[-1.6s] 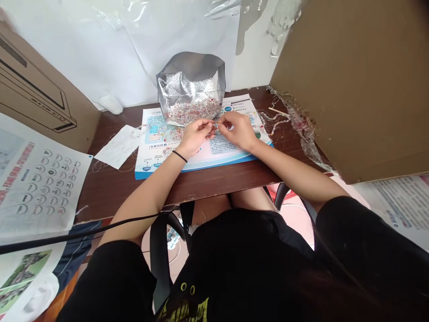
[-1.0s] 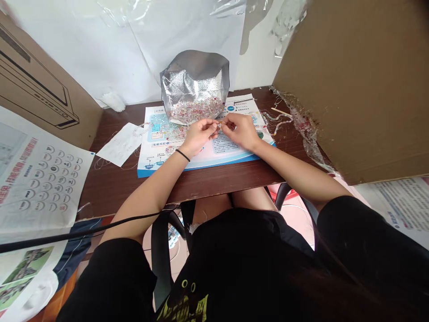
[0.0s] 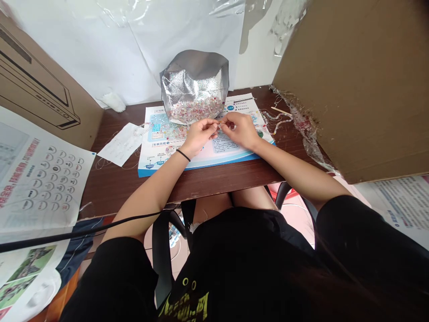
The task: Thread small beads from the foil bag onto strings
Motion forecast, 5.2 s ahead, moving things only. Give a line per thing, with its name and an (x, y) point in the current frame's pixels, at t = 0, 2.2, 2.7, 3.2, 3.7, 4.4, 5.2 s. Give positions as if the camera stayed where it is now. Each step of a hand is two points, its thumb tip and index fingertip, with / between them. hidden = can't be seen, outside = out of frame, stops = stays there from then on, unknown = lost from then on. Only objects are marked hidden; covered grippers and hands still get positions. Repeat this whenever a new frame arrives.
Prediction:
thin string with small beads: (220, 128) (206, 125) (207, 125) (207, 125) (214, 123) (208, 130) (208, 122)
right hand: (222, 125)/(222, 128) (229, 117)/(227, 119) (226, 120)/(226, 121) (232, 114)/(232, 120) (233, 113)/(230, 117) (215, 132)/(213, 135) (245, 106)/(244, 112)

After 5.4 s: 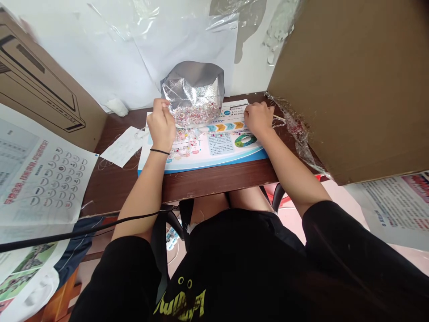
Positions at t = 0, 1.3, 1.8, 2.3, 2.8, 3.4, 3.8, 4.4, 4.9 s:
left hand: (169, 99)/(173, 104) (183, 105)/(200, 108) (187, 114)/(187, 116) (194, 123)/(195, 126) (195, 122)/(196, 124) (210, 126)/(209, 124) (210, 128)/(210, 126) (211, 125)/(210, 126) (212, 125)/(210, 127)
right hand: (243, 107)/(243, 113) (205, 137)/(202, 139) (213, 120)/(211, 129) (213, 128)/(212, 130) (212, 131)/(211, 130) (219, 121)/(215, 123) (218, 123)/(215, 125) stops

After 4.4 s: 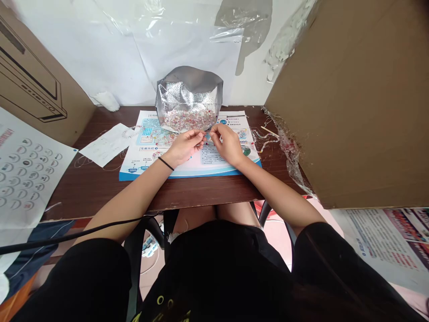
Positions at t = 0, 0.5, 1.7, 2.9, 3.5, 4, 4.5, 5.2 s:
left hand: (206, 134)/(204, 135) (207, 134)/(204, 135) (208, 132)/(205, 139) (167, 115)/(168, 122) (191, 119)/(188, 128) (208, 138)/(206, 144) (205, 135)/(204, 141) (187, 129)/(187, 129)
right hand: (209, 132)/(209, 137) (211, 133)/(209, 136) (206, 138)/(204, 137) (237, 123)/(232, 123) (240, 127)/(235, 127) (197, 146)/(197, 137) (207, 138)/(204, 141) (208, 138)/(206, 142)

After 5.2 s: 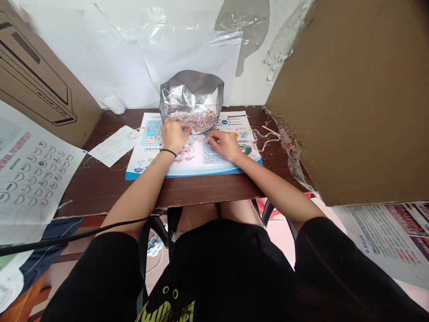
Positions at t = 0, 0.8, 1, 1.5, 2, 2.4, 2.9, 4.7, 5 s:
left hand: (190, 130)/(189, 130) (206, 130)/(206, 130) (208, 132)/(207, 134) (210, 133)/(207, 138) (209, 134)/(208, 137) (211, 135)/(209, 138) (212, 134)/(207, 139) (193, 122)/(190, 126) (167, 114)/(163, 120)
right hand: (210, 138)/(208, 142) (214, 133)/(210, 136) (214, 133)/(211, 137) (214, 136)/(211, 140) (214, 136)/(211, 141) (213, 136)/(210, 140) (212, 138)/(208, 137) (226, 127)/(223, 128) (233, 126)/(229, 126)

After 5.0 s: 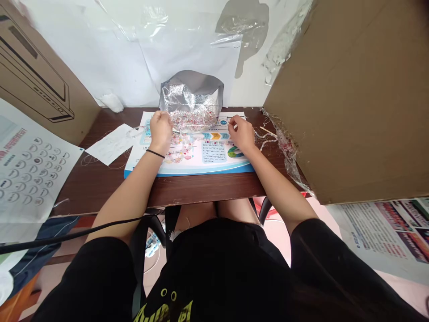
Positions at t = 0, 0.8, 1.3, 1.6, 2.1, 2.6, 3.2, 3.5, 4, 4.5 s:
thin string with small beads: (202, 137) (219, 138) (207, 137) (204, 139) (203, 139) (202, 139) (209, 137) stops
left hand: (167, 113)/(162, 119) (218, 144)/(214, 149) (206, 133)/(206, 138) (198, 131)/(201, 131) (193, 134)/(196, 135) (190, 128)/(188, 129) (205, 133)/(206, 131) (206, 138)/(209, 134) stops
right hand: (232, 126)/(228, 126) (235, 126)/(229, 126) (206, 135)/(208, 137) (211, 136)/(211, 140) (210, 137)/(210, 141) (210, 138)/(210, 141) (215, 131)/(211, 134) (213, 133)/(209, 136) stops

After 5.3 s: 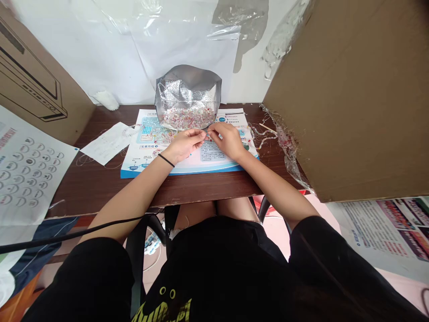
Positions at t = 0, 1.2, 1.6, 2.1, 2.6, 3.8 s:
thin string with small beads: (206, 136) (207, 136) (207, 136) (206, 136) (204, 135) (197, 133)
left hand: (208, 134)/(205, 135) (208, 132)/(206, 135) (208, 132)/(206, 135) (208, 132)/(207, 136) (198, 122)/(195, 130) (146, 103)/(150, 107)
right hand: (210, 132)/(206, 135) (210, 132)/(205, 134) (211, 131)/(206, 134) (208, 133)/(204, 136) (212, 131)/(208, 133) (238, 123)/(233, 123)

